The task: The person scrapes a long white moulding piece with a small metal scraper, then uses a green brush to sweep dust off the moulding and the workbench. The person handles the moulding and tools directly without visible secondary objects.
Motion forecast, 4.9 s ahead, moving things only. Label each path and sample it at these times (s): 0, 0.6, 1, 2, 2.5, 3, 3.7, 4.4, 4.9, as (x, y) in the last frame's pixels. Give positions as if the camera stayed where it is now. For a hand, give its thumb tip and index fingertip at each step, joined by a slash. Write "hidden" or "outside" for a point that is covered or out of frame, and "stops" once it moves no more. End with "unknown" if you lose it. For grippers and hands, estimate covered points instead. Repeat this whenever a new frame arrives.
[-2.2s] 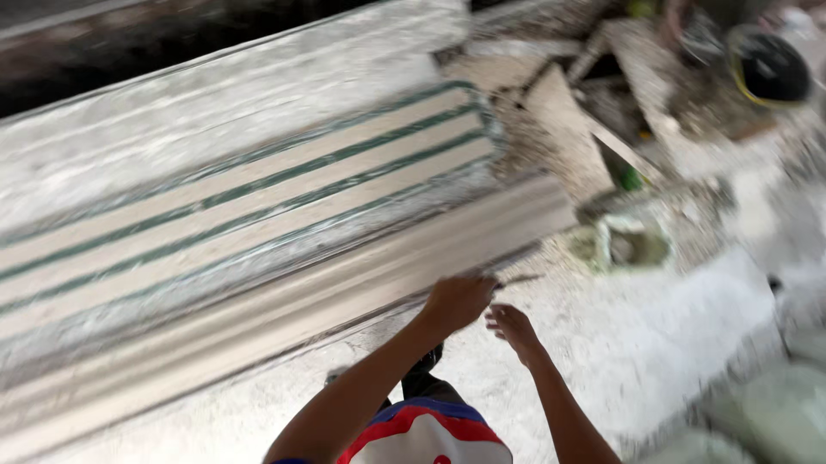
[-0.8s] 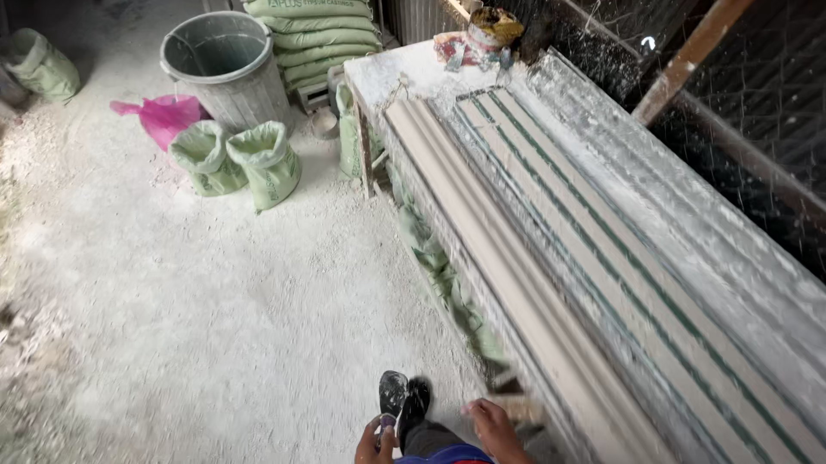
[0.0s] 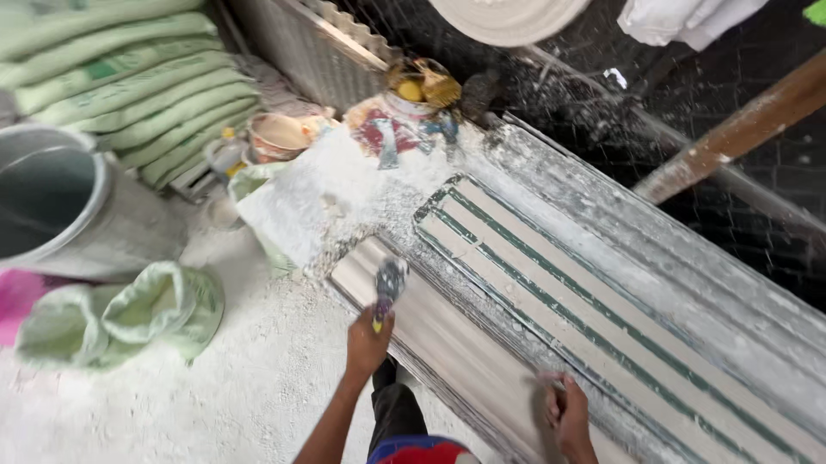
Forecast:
metal scraper with purple and yellow handle: (386, 291) (395, 184) (399, 178) stops
green hand brush: hidden outside outside (465, 329) (558, 324) (530, 237) (596, 269) (595, 240) (721, 411)
left hand: (390, 313)/(384, 307) (386, 200)/(378, 195) (485, 165)/(489, 149) (480, 291)/(481, 294) (546, 311)/(555, 289) (532, 219)/(534, 211) (585, 249)/(603, 229) (598, 238)/(601, 226) (770, 428)/(785, 394)
right hand: (567, 375)/(538, 379) (553, 336)/(526, 339) outside (519, 341)/(527, 329) (548, 332)/(562, 325) (589, 315)/(601, 313) (643, 327)/(660, 326) (659, 346)/(672, 340) outside/(806, 457)

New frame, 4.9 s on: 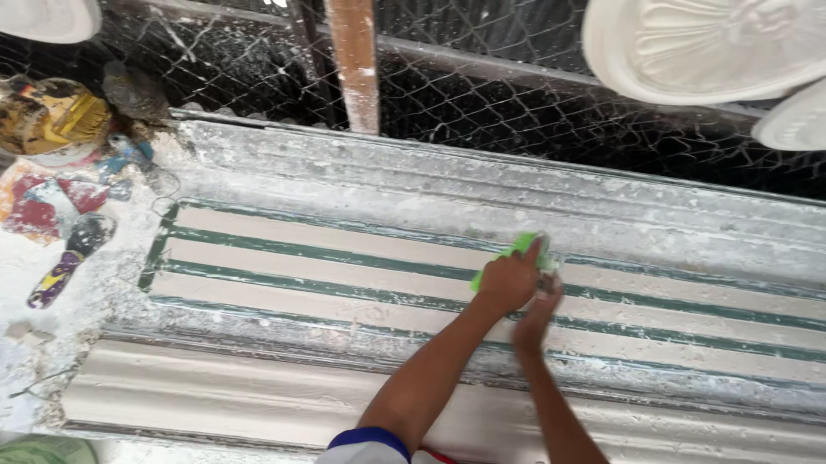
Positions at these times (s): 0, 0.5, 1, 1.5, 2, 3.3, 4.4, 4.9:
green hand brush: (514, 258) (303, 219) (467, 203) (520, 311) (233, 312) (25, 291) outside outside
left hand: (521, 265)/(521, 230) (343, 210)/(323, 202) (450, 225)/(451, 216) (511, 335)/(514, 292) (265, 288)/(251, 273) (44, 291)/(26, 258) outside outside
right hand: (541, 294)/(550, 273) (586, 304)/(599, 283) (589, 301)/(596, 283) (585, 299)/(597, 279) (573, 377)/(586, 360) (326, 344)/(345, 324) (339, 329)/(353, 319) (338, 329)/(350, 319)

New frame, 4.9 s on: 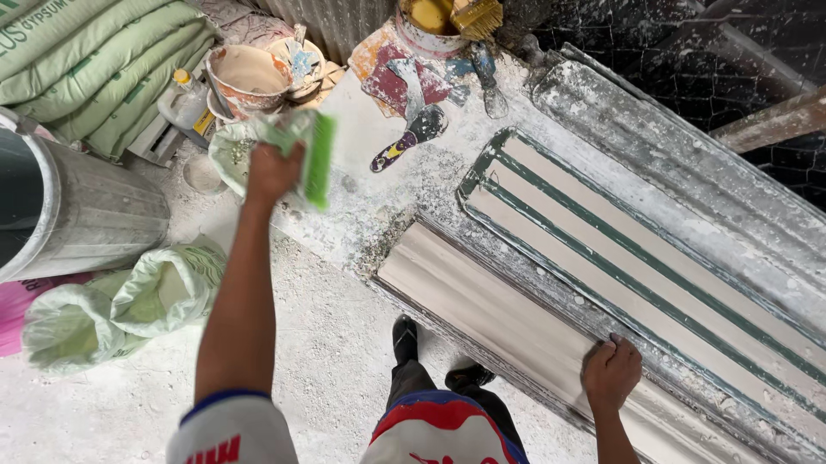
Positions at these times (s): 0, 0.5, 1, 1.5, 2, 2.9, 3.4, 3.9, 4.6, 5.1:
green hand brush: (305, 155) (260, 165) (321, 208) (540, 340) (391, 306) outside (608, 339) outside outside (684, 399)
left hand: (301, 151)/(299, 154) (266, 157)/(258, 147) (321, 204)/(314, 188) (530, 374)/(560, 336) (397, 308)/(368, 281) outside/(595, 440) (590, 356)/(576, 320) outside/(732, 430) outside/(742, 439) (677, 408)/(668, 376)
right hand: (610, 341)/(613, 334) (609, 342)/(613, 335) (613, 346)/(616, 338) (606, 411)/(618, 396) outside outside outside outside outside outside

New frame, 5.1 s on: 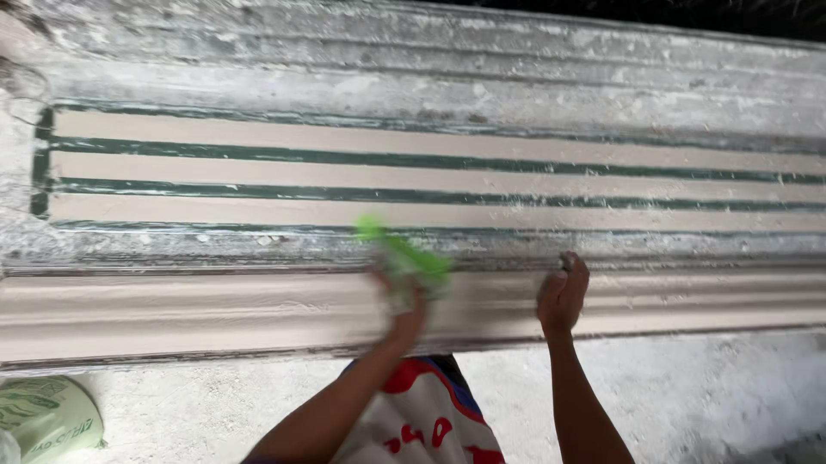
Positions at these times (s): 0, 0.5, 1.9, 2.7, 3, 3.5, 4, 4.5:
green hand brush: (404, 259) (301, 188) (425, 106) (463, 177) (668, 181) (447, 263) (476, 233) (658, 322)
left hand: (406, 271)/(376, 250) (298, 198)/(273, 173) (454, 108)/(438, 102) (492, 172)/(461, 169) (661, 206)/(655, 166) (438, 250)/(406, 234) (458, 263)/(438, 243) (646, 315)/(638, 281)
right hand: (561, 273)/(567, 254) (559, 270)/(563, 255) (682, 153)/(686, 132) (706, 208)/(692, 208) (677, 163)/(660, 161) (724, 255)/(721, 246) (782, 310)/(775, 300) (692, 304)/(672, 304)

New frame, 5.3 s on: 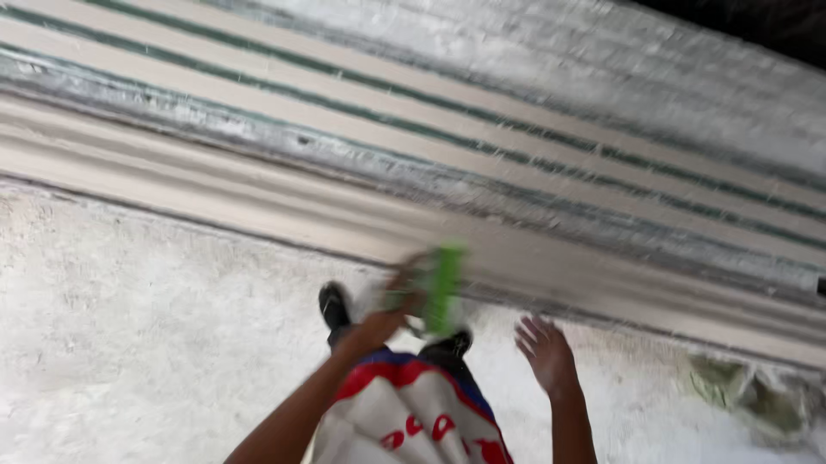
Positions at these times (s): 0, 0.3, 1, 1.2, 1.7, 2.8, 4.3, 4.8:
green hand brush: (435, 291) (342, 255) (433, 230) (595, 290) (419, 206) (509, 126) (521, 67) (804, 114)
left hand: (408, 299)/(403, 263) (347, 255)/(321, 238) (424, 213)/(404, 202) (589, 272)/(580, 260) (428, 190)/(404, 166) (484, 137)/(479, 98) (532, 73)/(520, 44) (796, 121)/(805, 97)
right hand: (555, 321)/(536, 313) (629, 348)/(606, 346) (656, 333)/(641, 339) (632, 282)/(621, 272) (625, 248)/(624, 234) (625, 219)/(640, 203) (678, 187)/(701, 171) (788, 200)/(795, 183)

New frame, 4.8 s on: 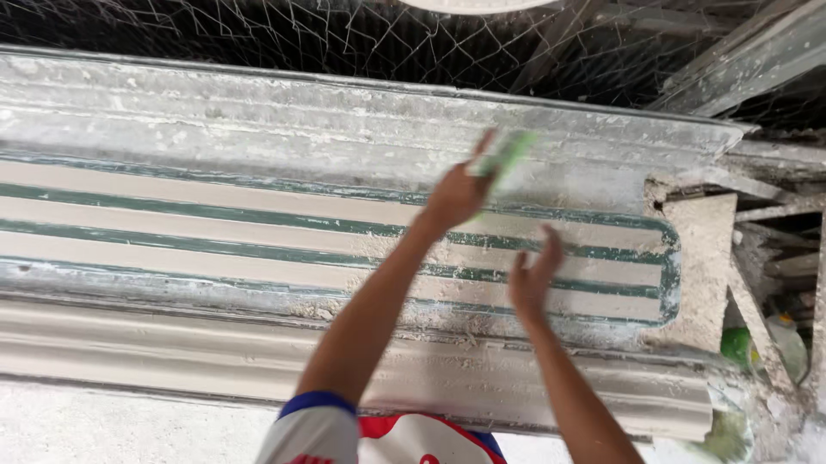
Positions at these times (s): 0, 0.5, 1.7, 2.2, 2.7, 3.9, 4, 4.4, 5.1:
green hand brush: (502, 161) (530, 243) (164, 336) (302, 307) (462, 397) (388, 424) (552, 430) (448, 428) (474, 392)
left hand: (491, 172)/(503, 141) (517, 250)/(510, 240) (197, 323)/(158, 314) (287, 331)/(262, 296) (438, 387)/(440, 351) (387, 443)/(353, 434) (540, 452)/(513, 424) (476, 428)/(443, 412) (491, 388)/(456, 373)
right hand: (526, 251)/(545, 226) (547, 252)/(561, 225) (529, 354)/(557, 336) (570, 414)/(601, 396) (545, 403)/(545, 401) (667, 445)/(638, 428) (670, 432)/(634, 418) (705, 398)/(676, 393) (698, 372)/(677, 365)

